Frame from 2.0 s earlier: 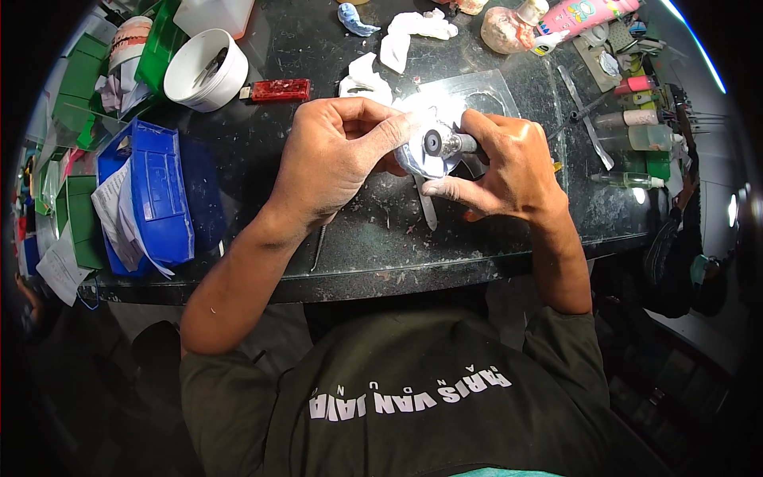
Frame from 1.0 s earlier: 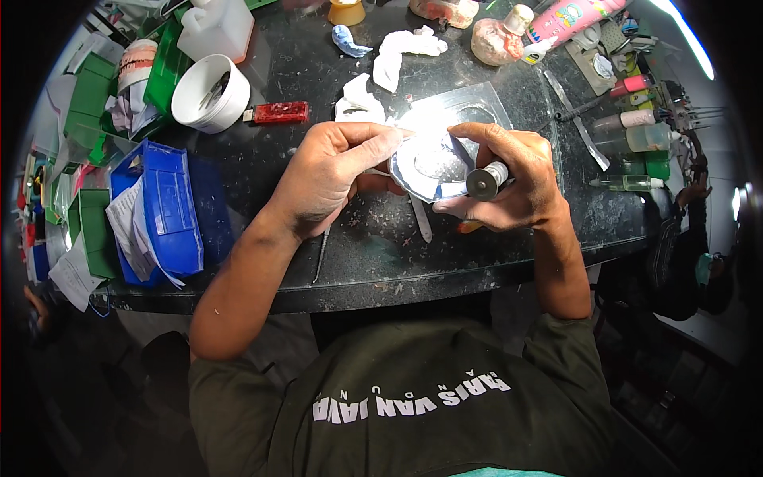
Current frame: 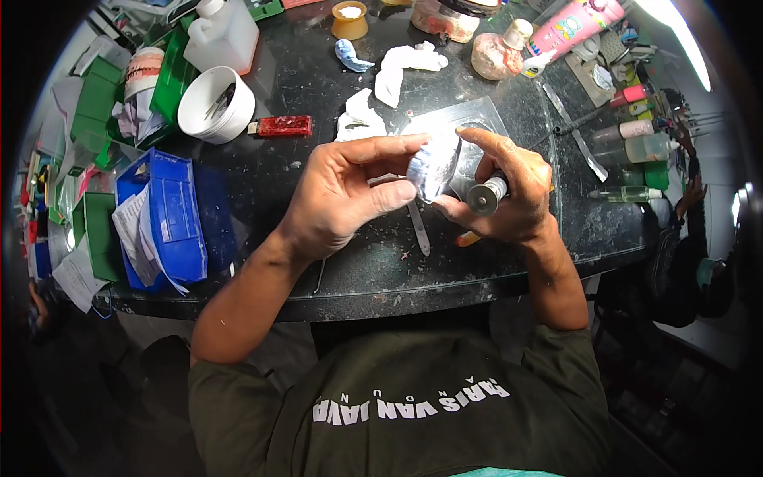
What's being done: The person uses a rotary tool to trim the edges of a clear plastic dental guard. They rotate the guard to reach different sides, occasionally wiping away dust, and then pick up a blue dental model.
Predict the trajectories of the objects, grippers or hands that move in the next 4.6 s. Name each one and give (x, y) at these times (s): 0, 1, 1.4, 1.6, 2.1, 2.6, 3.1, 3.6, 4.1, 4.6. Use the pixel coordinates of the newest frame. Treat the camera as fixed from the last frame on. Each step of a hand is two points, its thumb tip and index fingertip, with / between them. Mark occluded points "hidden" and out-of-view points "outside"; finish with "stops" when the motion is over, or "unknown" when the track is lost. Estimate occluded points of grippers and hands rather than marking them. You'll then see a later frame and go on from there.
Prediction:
left hand: (403, 190)/(421, 141) (425, 216)/(439, 151) (421, 217)/(438, 154) (418, 216)/(435, 151) (412, 206)/(428, 146) (398, 189)/(419, 134) (392, 169)/(410, 123) (391, 165)/(410, 120) (388, 163)/(408, 117) (395, 177)/(407, 123)

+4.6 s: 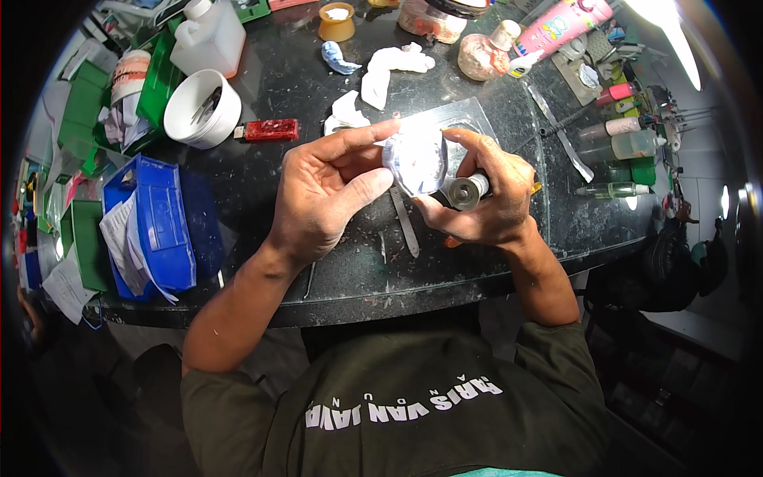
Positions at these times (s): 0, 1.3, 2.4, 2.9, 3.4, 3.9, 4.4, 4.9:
blue dental model with clear plastic guard: (416, 157) (411, 171) (408, 190) (408, 191) (407, 192) (407, 194) stops
rotary tool with cutting disc: (478, 185) (457, 171) (449, 177) (448, 179) (447, 181) (451, 184) (445, 187) (444, 188)
left hand: (385, 180)/(397, 125) (394, 180)/(401, 134) (389, 189)/(404, 149) (386, 191)/(404, 150) (386, 191)/(405, 151) (382, 184)/(403, 148) (381, 185)/(400, 154) (380, 186)/(399, 155)
right hand: (424, 198)/(446, 133) (415, 222)/(464, 166) (414, 240)/(459, 177) (415, 242)/(455, 178) (414, 244)/(455, 180) (419, 252)/(457, 180) stops

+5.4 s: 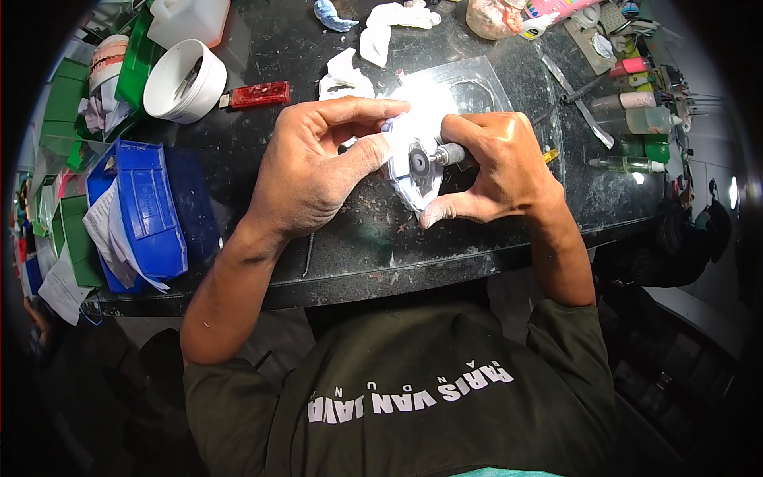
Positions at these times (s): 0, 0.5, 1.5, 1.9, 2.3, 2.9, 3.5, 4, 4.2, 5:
blue dental model with clear plastic guard: (411, 162) (412, 162) (402, 122) (401, 120) (400, 119) (433, 127) (418, 130) stops
rotary tool with cutting disc: (453, 154) (452, 155) (463, 138) (461, 135) (471, 134) (518, 169) (490, 177) (482, 123) (477, 125) (473, 129)
left hand: (380, 148)/(404, 114) (383, 150)/(406, 116) (379, 136)/(367, 89) (381, 137)/(366, 88) (377, 137)/(365, 84) (394, 141)/(401, 101) (381, 126)/(382, 98) (373, 141)/(387, 111) (372, 142)/(390, 117) (375, 146)/(394, 120)
right hand: (423, 223)/(464, 150) (423, 222)/(465, 152) (419, 167)/(467, 132) (418, 163)/(467, 131) (429, 160)/(470, 125) (475, 145)/(475, 126) (464, 155)/(456, 126) (442, 143)/(489, 125) (442, 145)/(484, 127) (442, 148)/(482, 131)

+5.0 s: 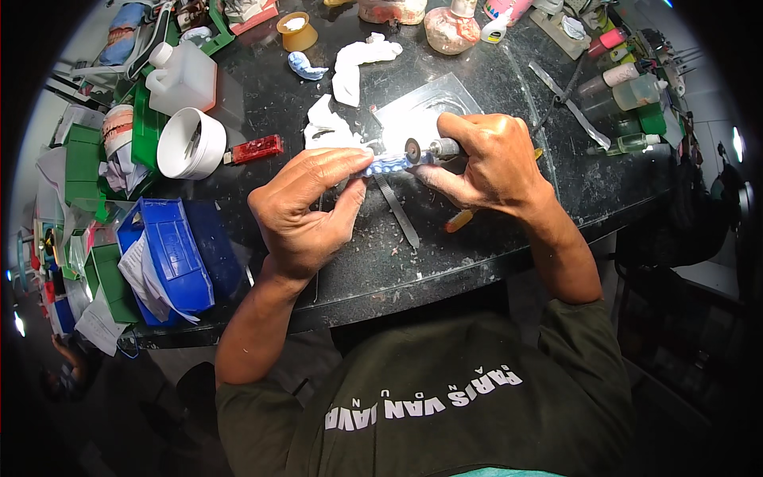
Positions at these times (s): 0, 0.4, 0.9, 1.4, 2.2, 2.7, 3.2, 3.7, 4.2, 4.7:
blue dental model with clear plastic guard: (392, 161) (392, 161) (390, 161) (388, 166) (388, 168) (387, 167) (385, 166) (380, 149) stops
rotary tool with cutting disc: (447, 148) (447, 149) (445, 151) (444, 144) (440, 144) (438, 145) (438, 145) (432, 159) stops
left hand: (357, 181)/(365, 157) (357, 182)/(365, 158) (357, 181)/(365, 157) (364, 170)/(358, 143) (368, 171)/(360, 144) (369, 170)/(359, 145) (367, 168)/(358, 144) (350, 156)/(340, 136) stops
right hand: (420, 172)/(456, 147) (420, 173)/(456, 148) (419, 171)/(455, 149) (415, 163)/(452, 143) (415, 163)/(448, 143) (415, 164)/(449, 145) (412, 165)/(449, 146) (402, 187)/(436, 151) (401, 185)/(440, 155) (398, 185)/(441, 157)

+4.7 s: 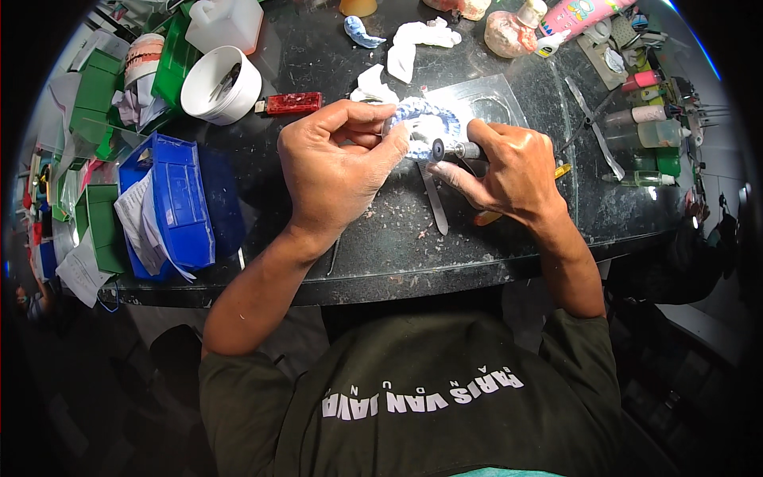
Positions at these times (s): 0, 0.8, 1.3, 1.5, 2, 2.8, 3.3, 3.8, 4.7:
blue dental model with clear plastic guard: (424, 129) (429, 128) (443, 128) (439, 129) (438, 135) (435, 134) (436, 133) (432, 137) (448, 137)
rotary tool with cutting disc: (471, 150) (493, 171) (504, 152) (494, 143) (486, 144) (484, 145) (485, 145) (491, 144) (513, 191)
left hand: (402, 131)/(394, 113) (400, 115)/(404, 103) (407, 148)/(430, 123) (403, 148)/(429, 123) (399, 153)/(434, 131) (398, 154)/(432, 132) (401, 151)/(429, 131) (411, 146)/(418, 116) (419, 158)/(438, 121)
right hand: (436, 169)/(480, 151) (468, 156)/(457, 124) (468, 153)/(489, 127) (462, 153)/(500, 142) (459, 156)/(496, 144) (458, 157)/(493, 143) (457, 156)/(494, 145) (456, 155)/(496, 142) (477, 160)/(470, 134)

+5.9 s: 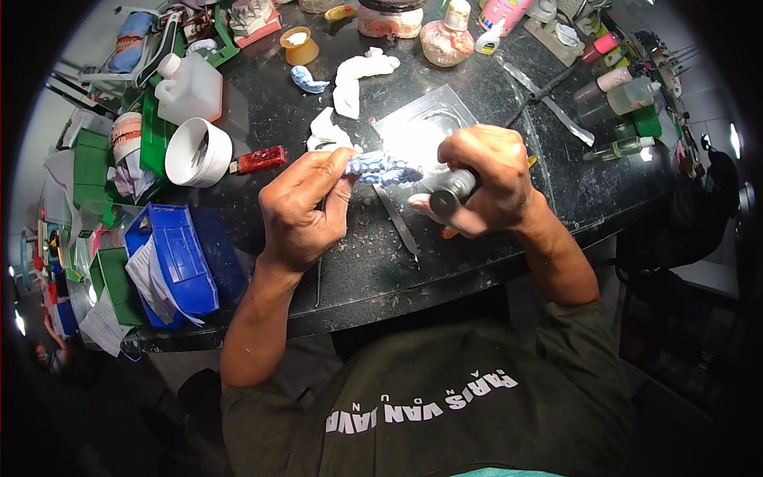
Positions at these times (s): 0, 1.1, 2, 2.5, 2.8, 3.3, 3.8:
blue dental model with clear plastic guard: (383, 168) (380, 173) (405, 178) (381, 159) (378, 159) (373, 148) (378, 153)
rotary tool with cutting disc: (461, 182) (432, 158) (468, 146) (431, 172) (429, 169) (423, 167) (418, 163)
left hand: (346, 174)/(354, 148) (354, 185)/(361, 159) (380, 178)/(381, 161) (345, 170)/(341, 143) (345, 168)/(343, 141) (345, 164)/(338, 138) (352, 164)/(347, 140)
right hand: (431, 191)/(444, 165) (408, 177)/(441, 153) (425, 174)/(434, 163) (404, 192)/(441, 166) (406, 191)/(443, 165) (402, 186)/(436, 161) (397, 183)/(431, 158)

